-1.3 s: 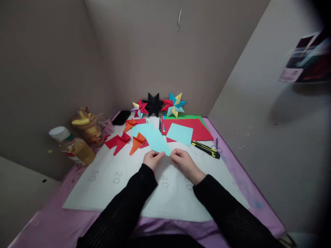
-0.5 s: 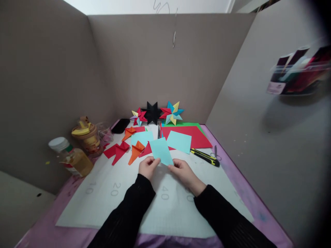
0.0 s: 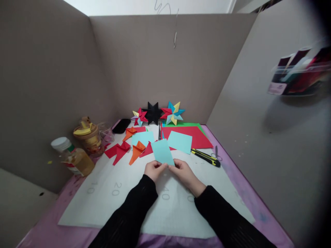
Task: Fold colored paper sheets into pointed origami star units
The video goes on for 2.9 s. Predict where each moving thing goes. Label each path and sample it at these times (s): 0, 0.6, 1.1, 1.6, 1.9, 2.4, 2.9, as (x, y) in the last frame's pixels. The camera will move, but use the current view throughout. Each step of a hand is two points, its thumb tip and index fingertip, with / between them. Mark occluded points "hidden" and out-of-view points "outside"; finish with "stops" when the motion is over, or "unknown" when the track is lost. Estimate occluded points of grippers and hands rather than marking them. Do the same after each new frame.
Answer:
light blue origami paper sheet: (162, 152) (163, 153) (146, 145) (164, 150) (156, 152) (170, 158) (173, 151)
left hand: (168, 164)/(164, 168) (164, 161)/(162, 164) (154, 154)/(150, 164) (154, 154)/(154, 157) (168, 163)/(167, 164) (173, 172)/(170, 176) (171, 169)/(167, 173)
right hand: (169, 166)/(169, 168) (169, 165)/(169, 167) (172, 164)/(174, 169) (170, 165)/(174, 169) (165, 170)/(169, 174) (176, 157)/(180, 163) (170, 160)/(175, 166)

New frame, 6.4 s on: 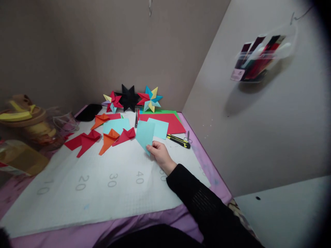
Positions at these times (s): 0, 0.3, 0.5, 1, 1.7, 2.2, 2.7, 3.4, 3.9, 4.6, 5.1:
light blue origami paper sheet: (145, 136) (149, 133) (145, 134) (142, 135) (146, 137) (148, 139) (149, 144) (145, 136) (139, 135) (149, 143) (147, 143)
right hand: (147, 146)/(152, 151) (149, 144)/(152, 149) (144, 147)/(148, 152) (147, 143)/(149, 148) (145, 146)/(148, 149) (145, 146)/(146, 148) (145, 147)/(143, 146) (146, 144)/(146, 142) (149, 147)/(143, 143) (152, 147)/(144, 139) (153, 149)/(144, 140)

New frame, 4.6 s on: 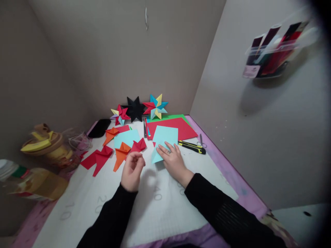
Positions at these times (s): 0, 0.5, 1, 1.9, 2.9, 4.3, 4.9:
light blue origami paper sheet: (162, 154) (160, 154) (152, 168) stops
right hand: (166, 158)/(156, 150) (167, 161)/(156, 152) (159, 177)/(147, 168) (163, 167)/(161, 169) (155, 160)/(155, 162) (156, 159)/(155, 160) (161, 174)/(153, 175)

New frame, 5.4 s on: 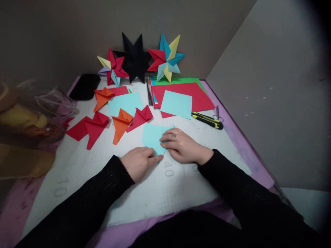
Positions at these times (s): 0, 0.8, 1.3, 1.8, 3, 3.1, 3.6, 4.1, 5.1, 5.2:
left hand: (153, 162)/(162, 157) (157, 166)/(156, 166) (157, 165)/(163, 162) (164, 167)/(162, 164) (167, 165)/(158, 164) (167, 165)/(159, 163) (162, 166)/(167, 164) (158, 162)/(166, 160) (154, 161)/(165, 151) (154, 161)/(165, 151)
right hand: (170, 149)/(161, 149) (160, 149)/(160, 153) (163, 149)/(163, 153) (163, 149)/(162, 153) (163, 149)/(162, 152) (163, 149)/(162, 151) (164, 132)/(163, 127) (162, 132)/(163, 133) (174, 149)/(165, 147) (175, 154)/(164, 150)

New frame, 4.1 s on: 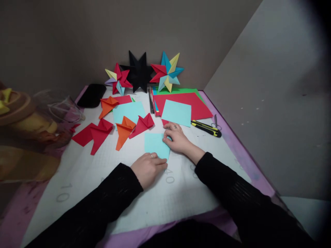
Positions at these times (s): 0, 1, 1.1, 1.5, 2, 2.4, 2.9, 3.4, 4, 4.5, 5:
left hand: (160, 168)/(167, 166) (155, 167)/(166, 157) (156, 167)/(166, 157) (152, 167)/(165, 158) (152, 169)/(165, 160) (154, 176)/(165, 173) (156, 181)/(167, 168) (153, 185)/(166, 177) (152, 186)/(164, 176) (160, 167)/(163, 164) (167, 185)/(167, 172)
right hand: (164, 139)/(164, 140) (175, 156)/(166, 153) (176, 160)/(165, 156) (178, 139)/(172, 134) (172, 151)/(163, 152) (173, 150)/(164, 152) (178, 154)/(164, 154) (180, 162)/(165, 165) (183, 136)/(173, 131) (172, 151)/(162, 153) (171, 150)/(162, 152)

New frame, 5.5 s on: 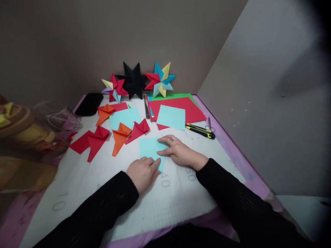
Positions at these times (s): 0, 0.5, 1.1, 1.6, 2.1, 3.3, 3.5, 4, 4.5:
left hand: (158, 171)/(159, 161) (157, 170)/(159, 160) (137, 157)/(143, 155) (137, 151)/(134, 143) (136, 149)/(132, 139) (151, 162)/(151, 162) (155, 156)/(152, 159) (154, 153)/(150, 156) (153, 152)/(149, 155)
right hand: (166, 153)/(157, 154) (174, 147)/(163, 147) (172, 157)/(159, 160) (173, 156)/(161, 160) (173, 156)/(161, 160) (176, 164)/(164, 173) (178, 166)/(166, 176) (173, 164)/(159, 168) (173, 168)/(164, 173)

